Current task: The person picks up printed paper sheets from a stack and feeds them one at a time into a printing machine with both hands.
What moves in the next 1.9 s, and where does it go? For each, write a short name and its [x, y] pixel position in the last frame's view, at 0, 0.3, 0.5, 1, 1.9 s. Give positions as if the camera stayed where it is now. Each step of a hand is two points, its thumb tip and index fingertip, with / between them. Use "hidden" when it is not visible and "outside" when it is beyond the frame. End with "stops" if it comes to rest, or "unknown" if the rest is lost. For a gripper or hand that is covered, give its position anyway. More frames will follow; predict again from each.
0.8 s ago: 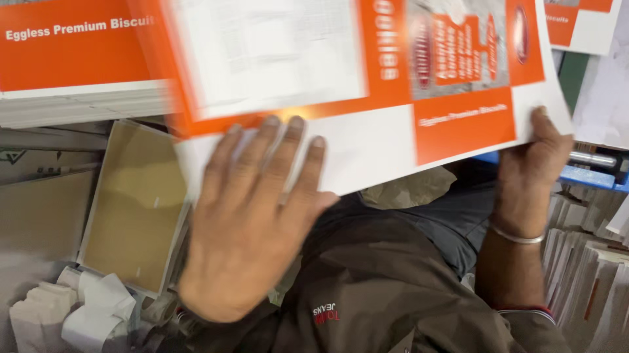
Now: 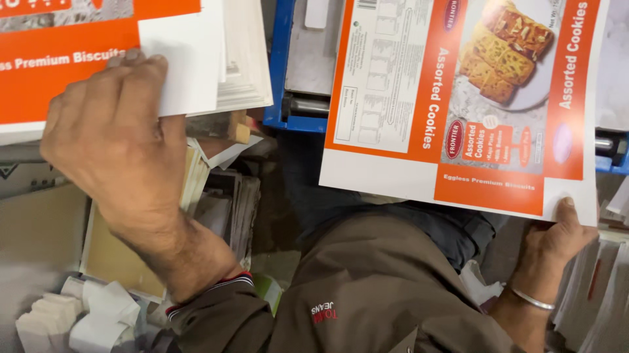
orange and white printed cookie box sheet: [462, 83] [475, 64] [476, 51] [467, 31] [467, 31]
orange and white printed cookie box sheet: [88, 39] [87, 47] [85, 49] [69, 39] [416, 65]
left hand: [158, 109]/[155, 79] [159, 112]/[154, 84] [159, 110]/[157, 82] [152, 114]/[131, 83] [284, 174]/[258, 120]
right hand: [565, 200]/[582, 177] [582, 171]/[600, 145] [578, 141]/[587, 118] [500, 142]/[488, 135] [548, 106]/[566, 80]

